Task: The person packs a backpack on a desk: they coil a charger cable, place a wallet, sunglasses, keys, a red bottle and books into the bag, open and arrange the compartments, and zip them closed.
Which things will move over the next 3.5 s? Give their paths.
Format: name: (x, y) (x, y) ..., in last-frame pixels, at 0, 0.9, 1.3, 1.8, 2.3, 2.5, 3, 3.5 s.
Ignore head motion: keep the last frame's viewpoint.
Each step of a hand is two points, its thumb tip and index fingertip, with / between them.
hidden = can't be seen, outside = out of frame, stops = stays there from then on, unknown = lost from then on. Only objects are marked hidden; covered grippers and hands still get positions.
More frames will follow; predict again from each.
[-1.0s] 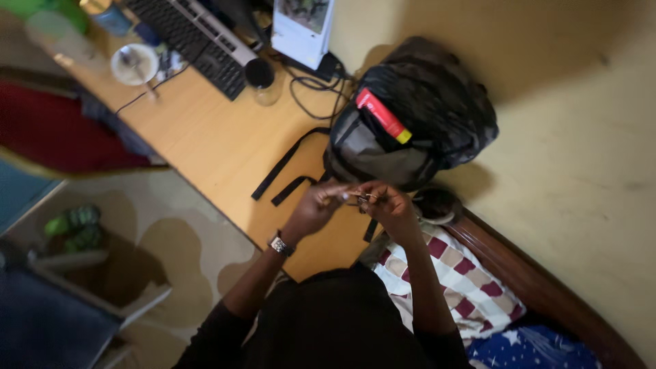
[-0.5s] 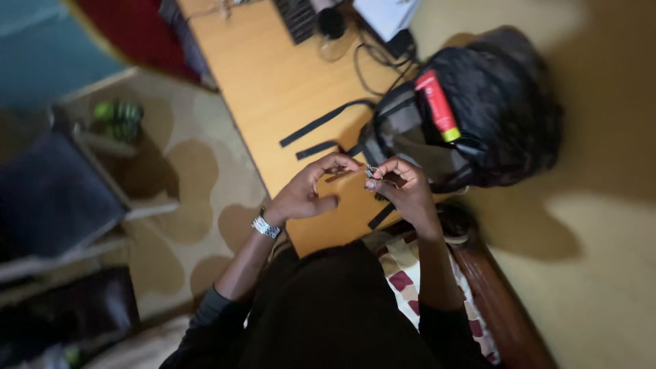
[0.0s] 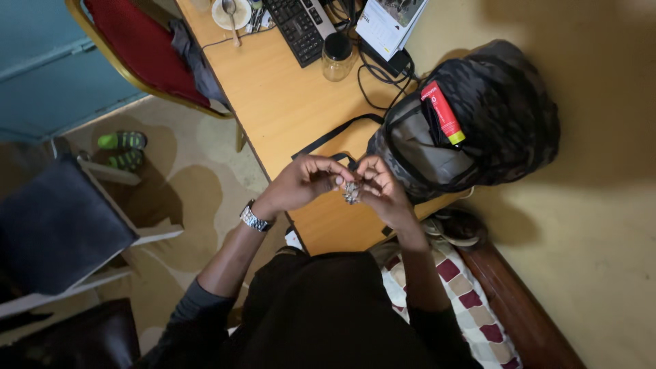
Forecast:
bunch of metal keys: (352, 191) (307, 177) (284, 176) (278, 168) (377, 190) (414, 177) (497, 148) (502, 124)
dark camouflage backpack: (464, 121) (464, 121) (464, 121) (464, 121) (464, 121) (464, 121) (437, 136) (420, 131)
left hand: (337, 187)/(352, 180) (294, 175)/(297, 169) (273, 181)/(274, 174) (269, 163)/(275, 160) (369, 186)/(378, 176) (402, 176)/(400, 168) (425, 176)/(417, 174) (408, 180)/(410, 172)
right hand: (358, 193)/(362, 175) (317, 175)/(317, 167) (300, 164)/(303, 156) (300, 168)/(305, 158) (370, 192)/(371, 178) (436, 184)/(425, 189) (490, 154)/(491, 136) (497, 130)/(498, 110)

